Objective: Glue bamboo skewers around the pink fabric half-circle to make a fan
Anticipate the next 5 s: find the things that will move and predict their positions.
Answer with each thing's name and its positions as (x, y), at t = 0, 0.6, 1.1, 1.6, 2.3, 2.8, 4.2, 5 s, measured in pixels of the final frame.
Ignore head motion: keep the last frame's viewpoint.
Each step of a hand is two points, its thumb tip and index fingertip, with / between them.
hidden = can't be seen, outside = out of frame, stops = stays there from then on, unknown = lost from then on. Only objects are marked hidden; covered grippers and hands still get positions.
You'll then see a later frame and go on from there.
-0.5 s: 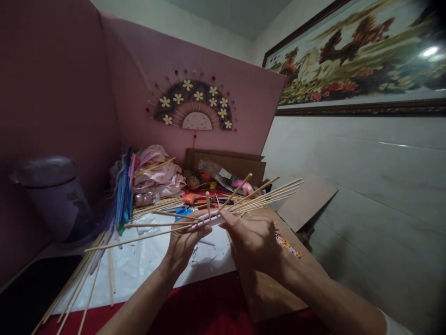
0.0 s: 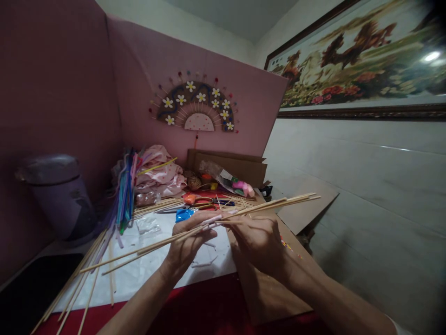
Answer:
pink half-circle fan with bamboo skewers: (212, 221) (212, 224) (212, 225) (208, 220) (212, 225) (207, 224) (204, 214) (202, 224)
left hand: (217, 231)/(220, 214) (217, 230)/(220, 217) (218, 233)/(220, 218) (217, 226)/(216, 212) (215, 229)/(221, 217) (217, 229)/(220, 213) (176, 211)/(187, 197) (178, 217)/(190, 209)
right hand: (236, 224)/(222, 217) (235, 224)/(221, 219) (235, 227)/(221, 221) (229, 225)/(221, 217) (226, 229)/(212, 224) (222, 227)/(208, 223) (224, 228)/(225, 210) (222, 234)/(225, 232)

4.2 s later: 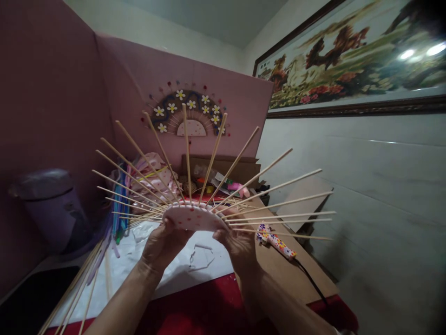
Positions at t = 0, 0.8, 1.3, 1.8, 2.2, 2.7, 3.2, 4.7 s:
pink half-circle fan with bamboo skewers: (195, 218) (193, 227) (201, 232) (197, 232) (202, 231) (194, 204) (204, 203) (218, 207)
left hand: (168, 216)/(179, 203) (170, 223)/(183, 214) (177, 231)/(187, 220) (177, 236)/(178, 233) (180, 234)/(185, 223) (182, 209)/(183, 198) (185, 210)/(200, 206) (202, 229)/(200, 228)
right hand: (213, 230)/(216, 213) (211, 235)/(214, 233) (214, 236)/(215, 220) (223, 242)/(219, 237) (224, 235)/(216, 232) (213, 209)/(207, 225) (227, 203)/(221, 215) (235, 209)/(230, 223)

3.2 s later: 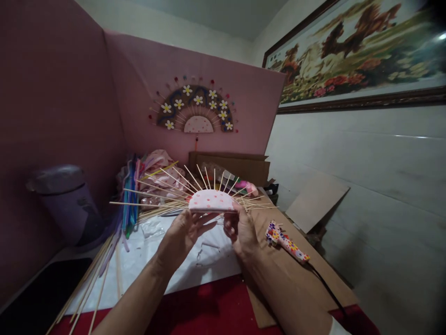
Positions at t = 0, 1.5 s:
pink half-circle fan with bamboo skewers: (211, 201) (226, 205)
left hand: (191, 208)/(207, 204) (209, 227)/(207, 226)
right hand: (235, 201)/(229, 213) (243, 207)/(238, 222)

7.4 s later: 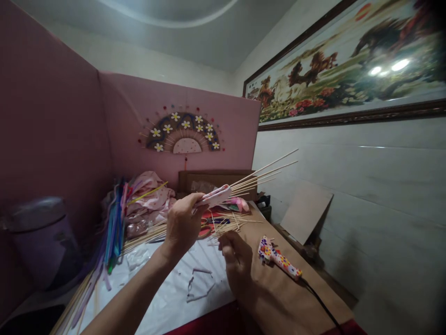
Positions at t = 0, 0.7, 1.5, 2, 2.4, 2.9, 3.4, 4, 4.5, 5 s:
pink half-circle fan with bamboo skewers: (209, 198) (203, 196) (210, 206) (198, 209) (195, 205) (198, 206) (200, 206) (200, 211) (203, 214) (200, 216)
floral-patterned hot glue gun: (277, 258) (277, 258) (277, 258) (277, 258) (277, 258) (272, 253) (289, 237) (266, 235) (237, 233) (233, 234)
left hand: (205, 204)/(206, 200) (196, 201)/(204, 196) (204, 213)/(214, 207) (210, 215)/(219, 199) (202, 211)/(211, 199) (206, 209)/(208, 198) (205, 210)/(208, 200) (203, 217)/(206, 211) (202, 218)/(204, 217) (198, 219)/(203, 218)
right hand: (223, 239)/(220, 249) (219, 240)/(216, 248) (226, 229)/(222, 236) (217, 211)/(210, 234) (251, 241)/(248, 242) (273, 257)/(269, 244) (289, 240)/(285, 240) (259, 259)/(265, 270) (238, 249)/(231, 239) (236, 251)/(234, 251)

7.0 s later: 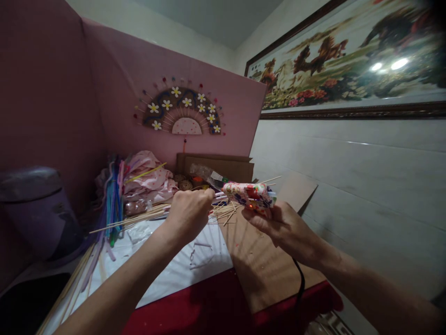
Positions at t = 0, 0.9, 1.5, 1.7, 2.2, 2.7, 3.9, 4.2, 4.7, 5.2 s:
floral-patterned hot glue gun: (251, 195) (257, 177) (253, 184) (253, 189) (255, 189) (259, 192) (260, 201) (265, 196) (256, 197) (255, 198)
left hand: (207, 201)/(208, 201) (207, 203)/(207, 202) (207, 203)/(206, 203) (207, 203)/(207, 202) (208, 203)/(208, 199) (206, 201)/(209, 196) (206, 194)/(210, 191) stops
right hand: (245, 212)/(249, 222) (248, 195)/(265, 214) (246, 204)/(261, 217) (247, 207)/(261, 220) (250, 204)/(265, 219) (251, 209)/(266, 222) (253, 219)/(255, 222) (258, 214)/(272, 228) (249, 213)/(257, 225) (248, 214)/(255, 222)

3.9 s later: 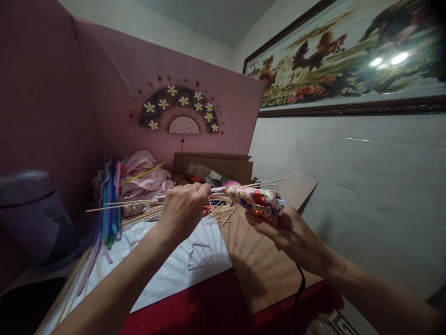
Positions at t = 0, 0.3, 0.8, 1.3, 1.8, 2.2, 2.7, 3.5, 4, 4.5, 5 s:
floral-patterned hot glue gun: (258, 201) (263, 196) (253, 196) (252, 197) (257, 197) (258, 196) (262, 192) (262, 194) (251, 196) (253, 197) (262, 192)
right hand: (250, 219)/(253, 222) (255, 214)/(270, 228) (246, 213)/(255, 225) (245, 214)/(252, 223) (248, 213)/(262, 227) (251, 211)/(266, 226) (254, 208)/(269, 223) (254, 210)/(262, 224) (243, 213)/(244, 216) (245, 214)/(253, 226) (253, 211)/(266, 226)

